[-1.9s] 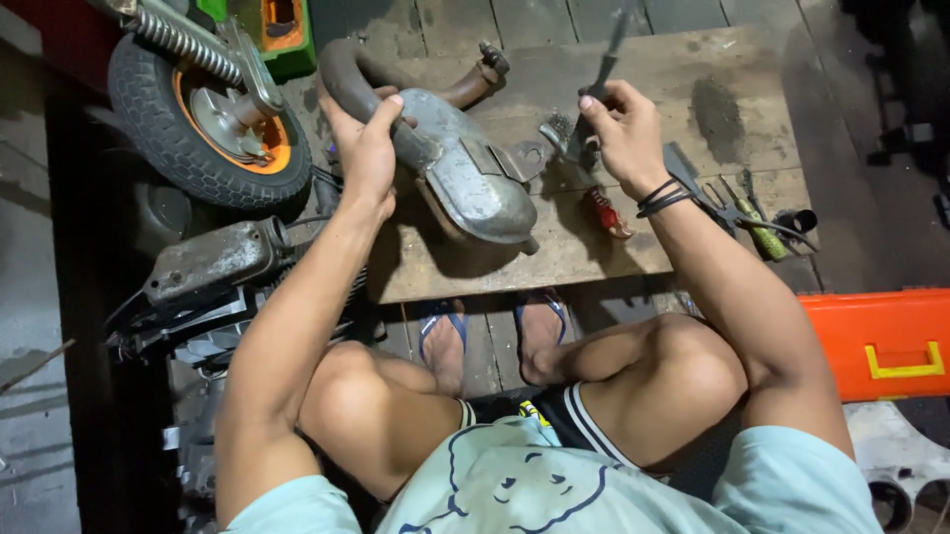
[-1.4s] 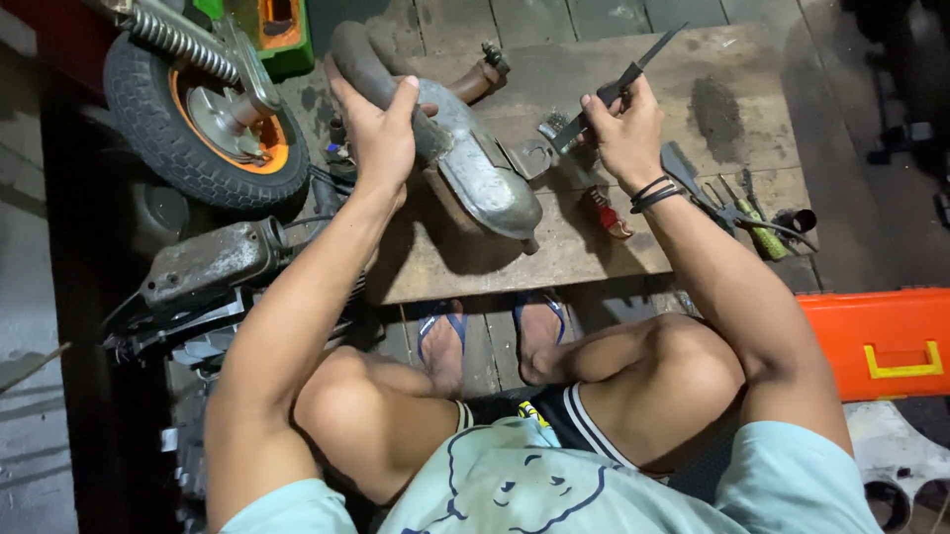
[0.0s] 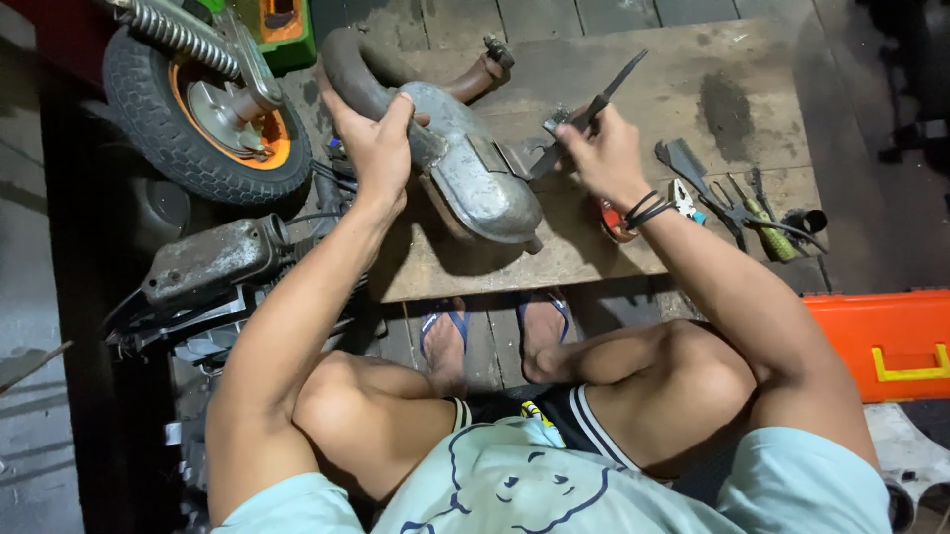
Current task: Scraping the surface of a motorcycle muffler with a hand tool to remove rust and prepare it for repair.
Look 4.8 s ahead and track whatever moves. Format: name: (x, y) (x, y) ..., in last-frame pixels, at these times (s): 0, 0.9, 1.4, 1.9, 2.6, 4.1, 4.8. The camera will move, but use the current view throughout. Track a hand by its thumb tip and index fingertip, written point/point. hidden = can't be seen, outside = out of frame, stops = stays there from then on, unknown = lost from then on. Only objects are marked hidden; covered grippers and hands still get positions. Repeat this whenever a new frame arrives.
long dark metal scraper: (588, 113) (574, 101) (561, 98) (559, 100) (541, 94) stops
left hand: (402, 95)/(323, 59) (392, 106)/(321, 69) (390, 107)/(321, 72) (387, 109)/(320, 76) (386, 111)/(311, 79) (390, 105)/(316, 70) (391, 106)/(317, 69)
right hand: (558, 127)/(573, 134) (548, 111)/(561, 114) (540, 107)/(551, 107) (535, 107)/(544, 109) (523, 106)/(534, 104) (529, 128)/(546, 120) (525, 134)/(538, 125)

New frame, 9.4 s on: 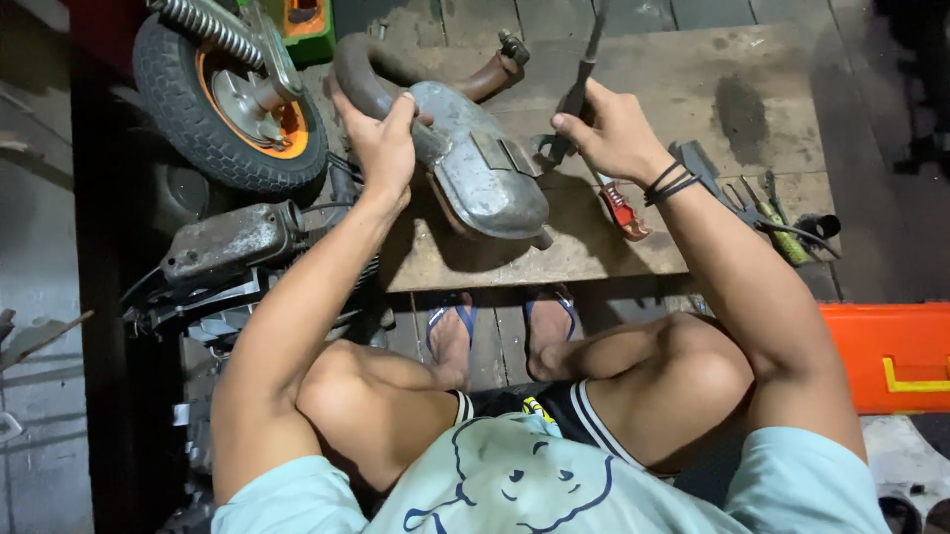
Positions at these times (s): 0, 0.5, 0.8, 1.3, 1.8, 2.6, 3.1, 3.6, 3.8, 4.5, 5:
gray metal muffler with curved rusty pipe: (469, 157) (473, 154) (477, 151) (483, 143) (493, 138) (491, 139) (478, 143) stops
long dark metal scraper: (580, 83) (596, 77) (596, 72) (594, 75) (596, 83) (602, 84) (518, 124) (513, 102) (515, 102) (548, 89) (540, 103)
left hand: (405, 97)/(336, 65) (410, 88)/(343, 56) (418, 78)/(353, 52) (410, 65)/(354, 35) (440, 53)/(375, 11) (432, 58)/(370, 21) (415, 66)/(360, 30) (419, 83)/(362, 43) (420, 83)/(351, 41) stops
right hand: (556, 117)/(567, 110) (568, 98)/(573, 98) (565, 93)/(576, 82) (563, 87)/(571, 85) (564, 99)/(571, 95) (569, 94)/(574, 98) (521, 140)/(538, 135) (515, 129)/(533, 119) (516, 127)/(536, 122) (530, 104)/(534, 116) (528, 122)/(534, 125)

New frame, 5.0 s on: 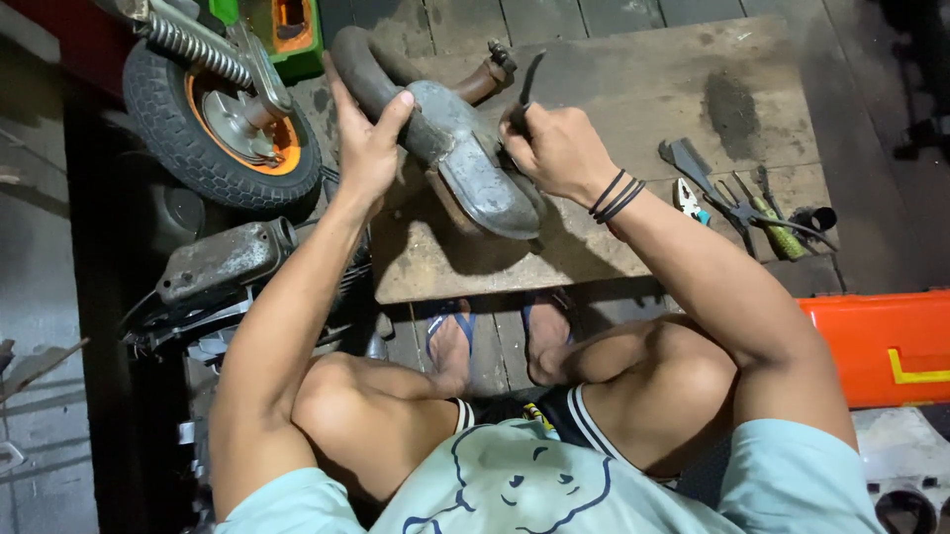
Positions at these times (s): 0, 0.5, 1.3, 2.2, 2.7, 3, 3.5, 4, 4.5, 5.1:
gray metal muffler with curved rusty pipe: (463, 157) (461, 156) (471, 148) (477, 145) (477, 144) (477, 144) (474, 148) (466, 152) stops
long dark metal scraper: (521, 110) (512, 108) (538, 98) (551, 109) (553, 114) (554, 115) (601, 111) (601, 157) (589, 175) (586, 196)
left hand: (404, 94)/(326, 54) (406, 91)/(328, 53) (416, 83)/(342, 31) (422, 78)/(351, 27) (424, 77)/(350, 25) (424, 78)/(349, 24) (438, 101)/(339, 37) (448, 131)/(331, 49) stops
right hand: (510, 130)/(517, 133) (506, 133)/(504, 107) (525, 134)/(532, 127) (527, 136)/(533, 133) (530, 136)/(531, 130) (530, 137)/(532, 131) (547, 122)/(546, 125) (524, 190)/(529, 180) (516, 199)/(520, 189) (511, 208)/(515, 199)

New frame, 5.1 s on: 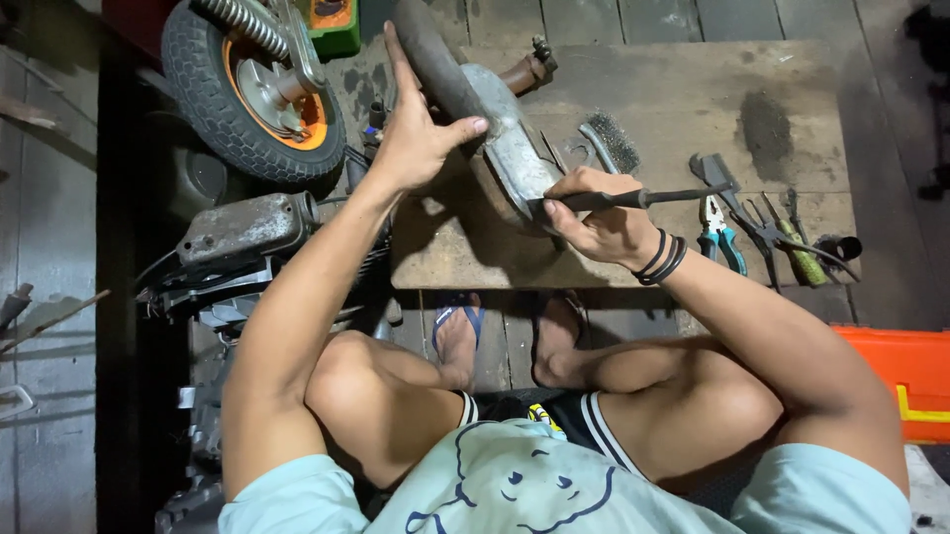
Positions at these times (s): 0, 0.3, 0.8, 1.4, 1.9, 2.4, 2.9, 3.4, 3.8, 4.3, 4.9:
long dark metal scraper: (623, 199) (632, 200) (640, 198) (651, 170) (635, 187) (636, 181) (647, 175) (650, 177) (656, 161) (643, 155) (644, 153)
left hand: (485, 121)/(381, 25) (513, 169)/(433, 27) (517, 187)/(465, 36) (516, 186)/(465, 35) (520, 184)/(467, 34) (524, 182)/(471, 32) (528, 176)/(481, 25) stops
right hand: (547, 203)/(550, 195) (553, 201)/(557, 194) (558, 200)/(564, 191) (572, 188)/(573, 184) (560, 197)/(561, 189) (558, 195)/(562, 185) (568, 187)/(573, 179) (570, 185)/(570, 184) (571, 176)/(579, 175) (566, 174)/(569, 176) (564, 176)/(566, 175)

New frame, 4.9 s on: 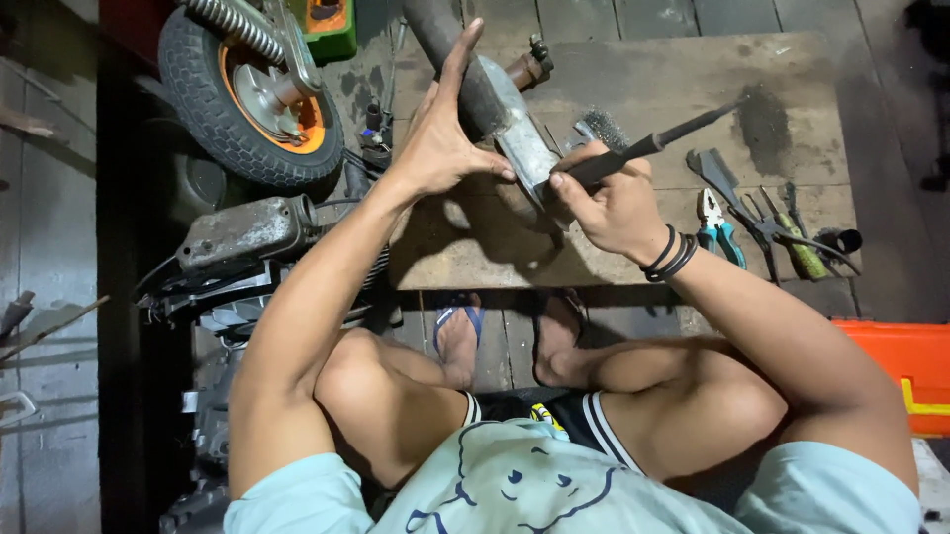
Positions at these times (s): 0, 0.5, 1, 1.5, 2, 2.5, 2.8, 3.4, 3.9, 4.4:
long dark metal scraper: (635, 150) (637, 149) (628, 138) (625, 141) (620, 140) (613, 133) (617, 132) (616, 149) (610, 153) (636, 188)
right hand: (556, 174)/(558, 174) (560, 176)/(558, 174) (556, 172)/(555, 175) (554, 175)/(552, 176) (552, 177)/(549, 174) (550, 171)/(549, 169) (550, 173)/(547, 170) (551, 188)/(553, 184) (552, 190)/(552, 191) (564, 196)/(562, 195)

